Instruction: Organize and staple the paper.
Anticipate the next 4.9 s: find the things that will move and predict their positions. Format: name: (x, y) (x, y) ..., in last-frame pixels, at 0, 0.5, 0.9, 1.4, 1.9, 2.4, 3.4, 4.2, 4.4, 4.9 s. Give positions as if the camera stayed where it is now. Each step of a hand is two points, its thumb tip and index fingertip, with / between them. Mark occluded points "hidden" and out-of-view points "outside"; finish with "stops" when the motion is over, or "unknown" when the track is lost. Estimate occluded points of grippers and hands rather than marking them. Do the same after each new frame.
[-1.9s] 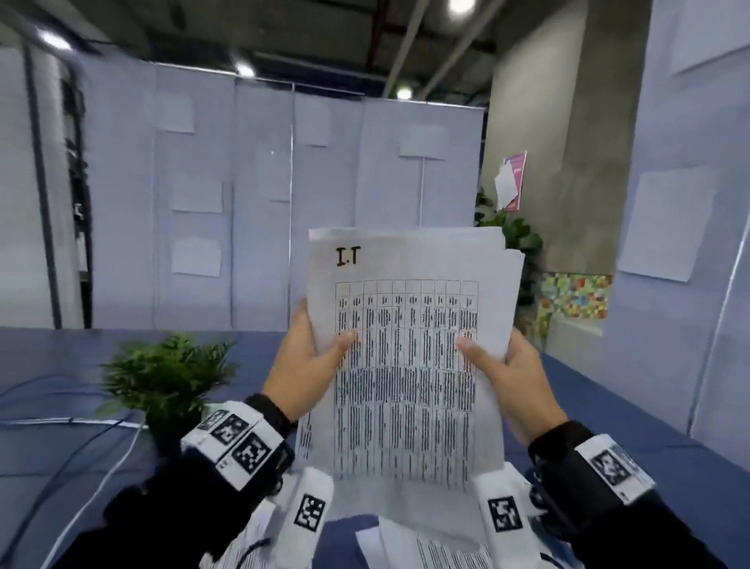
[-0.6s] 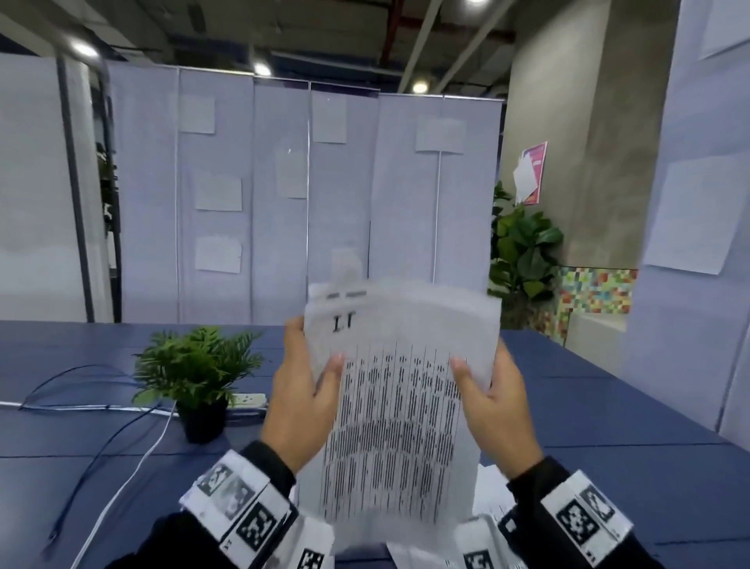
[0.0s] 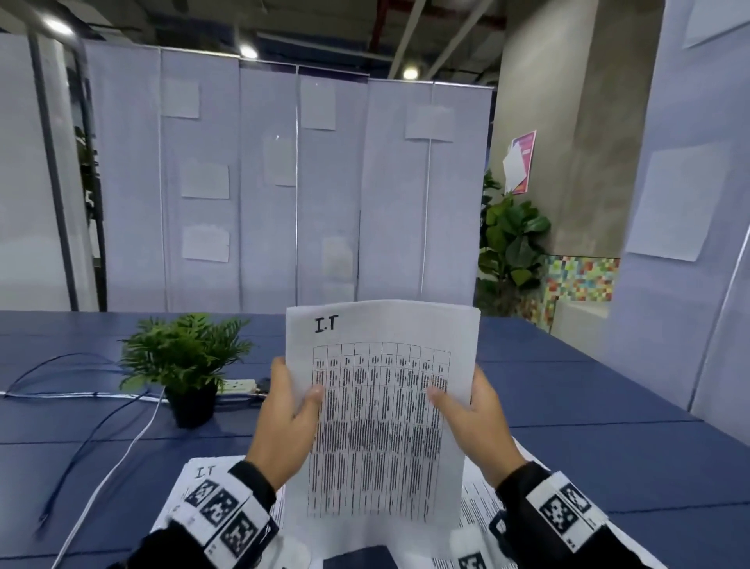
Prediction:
paper stack marked I.T: (377, 428) (381, 432) (381, 433) (360, 440) (353, 440) (386, 438) (387, 423) (386, 442) (382, 440) (362, 405)
blue stapler: (540, 470) (540, 470) (540, 470) (534, 486) (537, 439) (431, 261) (357, 284) (519, 333) (517, 451) (516, 523)
left hand: (318, 381)/(316, 365) (319, 387)/(314, 371) (321, 377)/(321, 365) (313, 384)/(307, 355) (306, 379)/(301, 370) (310, 365)/(299, 338) (348, 380)/(368, 362) (334, 380)/(351, 356) (331, 378)/(346, 353) (270, 332)/(287, 315)
right hand: (430, 385)/(438, 358) (430, 403)/(441, 380) (440, 404)/(438, 368) (518, 467)/(539, 452) (521, 428)/(537, 418) (428, 244)/(435, 241) (367, 245)/(372, 281) (511, 304)/(528, 310) (490, 444)/(522, 436) (460, 436)/(444, 438)

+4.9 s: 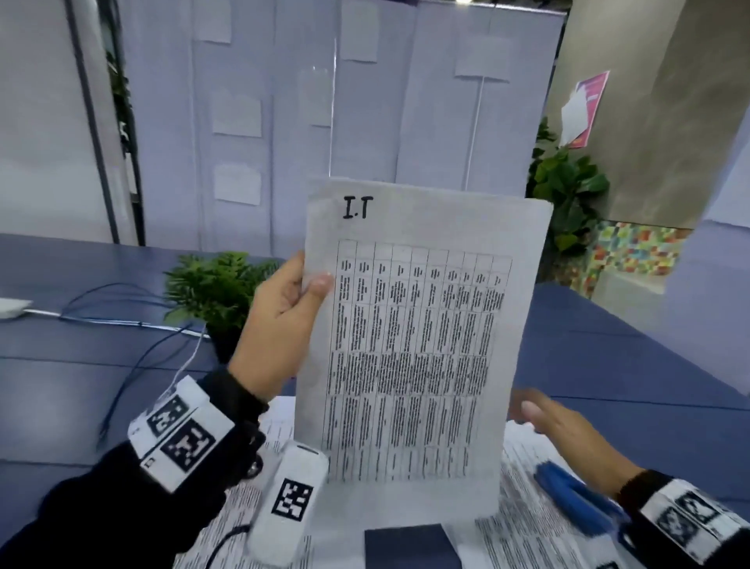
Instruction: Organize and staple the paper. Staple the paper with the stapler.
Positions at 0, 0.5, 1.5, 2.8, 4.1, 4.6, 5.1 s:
paper stack marked I.T: (412, 361) (274, 458) (286, 495) stops
blue stapler: (577, 497) (577, 497) hidden (546, 516) (516, 517) (513, 523) (506, 518)
paper stack marked H.R: (539, 516) (539, 516) (539, 516) (517, 531) outside stops
left hand: (328, 275)/(348, 257) (227, 355)/(225, 367) (423, 421)/(415, 400) (456, 530)/(471, 506) (457, 552)/(485, 488) stops
right hand: (527, 406)/(500, 404) (335, 530)/(345, 459) (500, 459)/(501, 445) (527, 529)/(528, 513) (504, 530)/(524, 530) (514, 545)/(522, 528) (501, 535)/(507, 524)

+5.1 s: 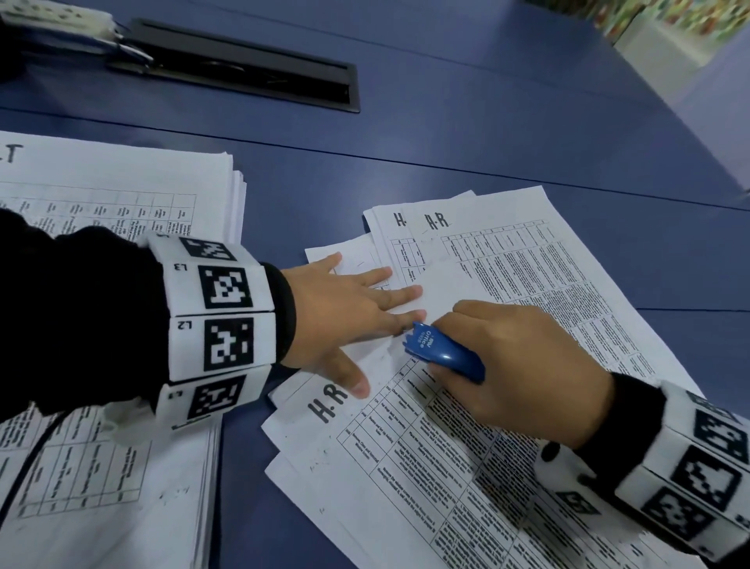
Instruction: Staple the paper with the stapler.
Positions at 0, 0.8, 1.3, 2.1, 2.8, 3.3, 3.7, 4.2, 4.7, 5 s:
blue stapler: (448, 354) (464, 319) (464, 319) (464, 319) (464, 319) (464, 319) (464, 319) (505, 333) (458, 350) (429, 366)
left hand: (372, 391)/(425, 312) (376, 396)/(424, 296) (373, 395)/(425, 299) (377, 398)/(425, 304) (375, 398)/(424, 296) (372, 398)/(424, 299) (376, 395)/(418, 295) (352, 411)/(397, 324) (354, 413)/(399, 317) (351, 413)/(398, 324)
right hand: (436, 373)/(448, 358) (441, 328)/(421, 322) (428, 330)/(432, 339) (437, 338)/(436, 348) (441, 331)/(446, 341) (434, 332)/(428, 341) (435, 295)/(434, 297) (460, 289)/(477, 251) (435, 359)/(420, 324) (406, 379)/(394, 347)

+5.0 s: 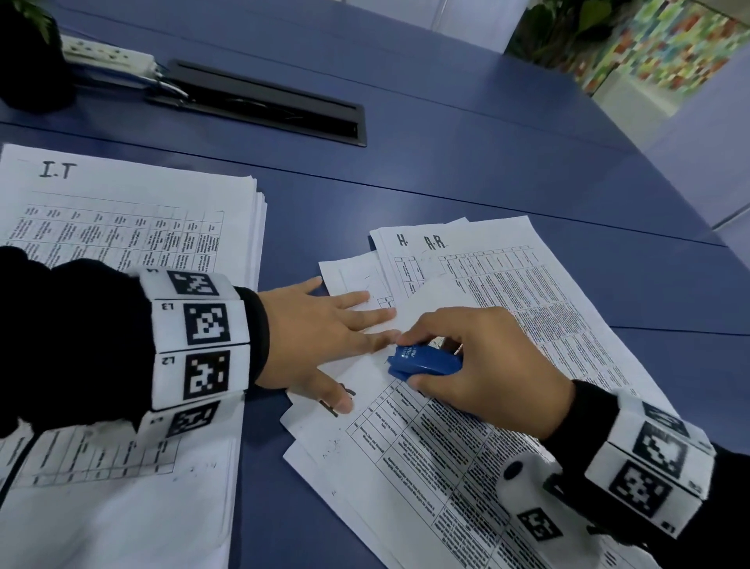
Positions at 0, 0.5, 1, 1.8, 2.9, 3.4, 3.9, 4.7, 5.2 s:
blue stapler: (429, 364) (420, 370) (429, 386) (427, 386) (416, 373) (408, 369) (406, 364) (476, 348) (514, 350)
right hand: (408, 377)/(398, 348) (400, 385)/(393, 359) (396, 374)/(397, 348) (394, 376)/(398, 350) (395, 377)/(397, 357) (391, 372)/(395, 353) (386, 367)/(390, 346) (459, 343)/(456, 323) (392, 346)/(393, 359)

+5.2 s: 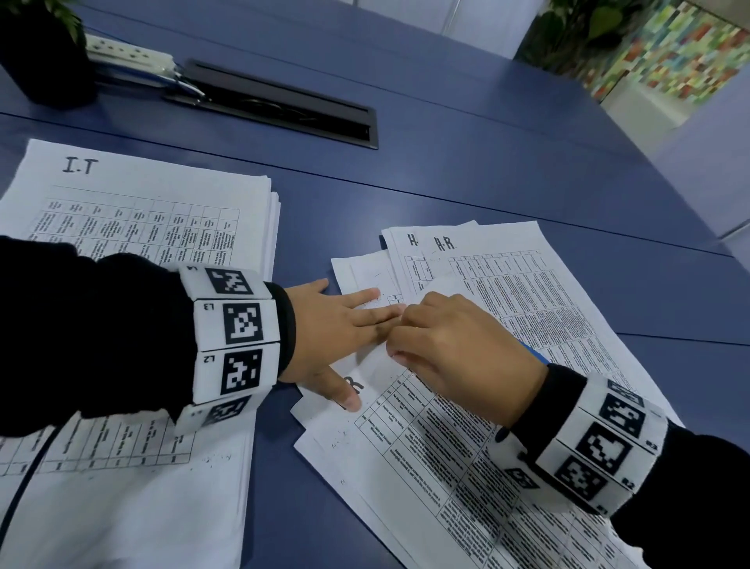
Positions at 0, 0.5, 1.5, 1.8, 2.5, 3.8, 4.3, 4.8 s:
paper stack marked H.R: (480, 463) (480, 463) (480, 463) (480, 463) (480, 463) (480, 463) (576, 514) (580, 518)
left hand: (363, 407)/(402, 319) (364, 418)/(402, 325) (361, 416)/(401, 321) (361, 418)/(396, 326) (360, 420)/(406, 316) (366, 411)/(387, 311) (401, 373)/(380, 308) unknown
right hand: (401, 346)/(402, 359) (395, 352)/(387, 364) (421, 354)/(414, 365) (412, 360)/(407, 369) (436, 329)/(433, 330) (495, 301)/(487, 310) (745, 455)/outside unknown

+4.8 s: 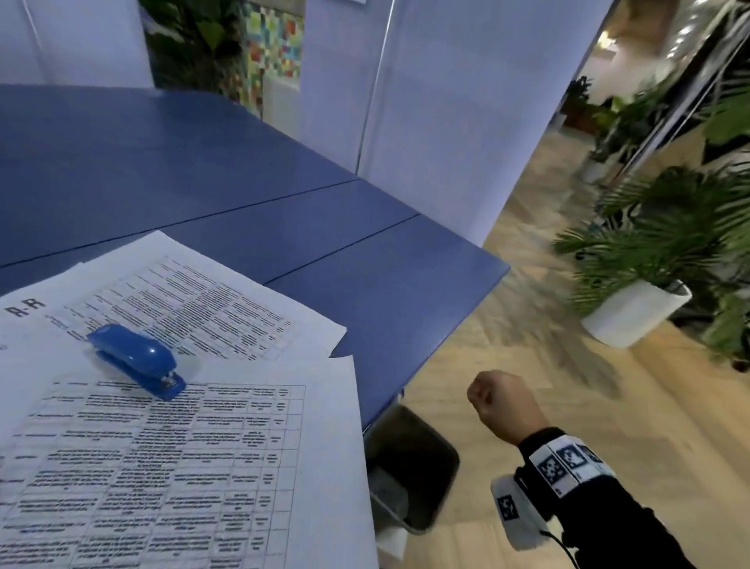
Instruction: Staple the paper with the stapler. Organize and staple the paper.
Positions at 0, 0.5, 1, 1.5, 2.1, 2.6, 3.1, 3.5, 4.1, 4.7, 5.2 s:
blue stapler: (136, 360) (136, 360) (136, 360) (112, 355) (127, 309) (56, 320) outside hidden hidden hidden hidden
paper stack marked H.R: (152, 480) (157, 479) (162, 477) (107, 466) (88, 445) hidden hidden hidden hidden hidden hidden

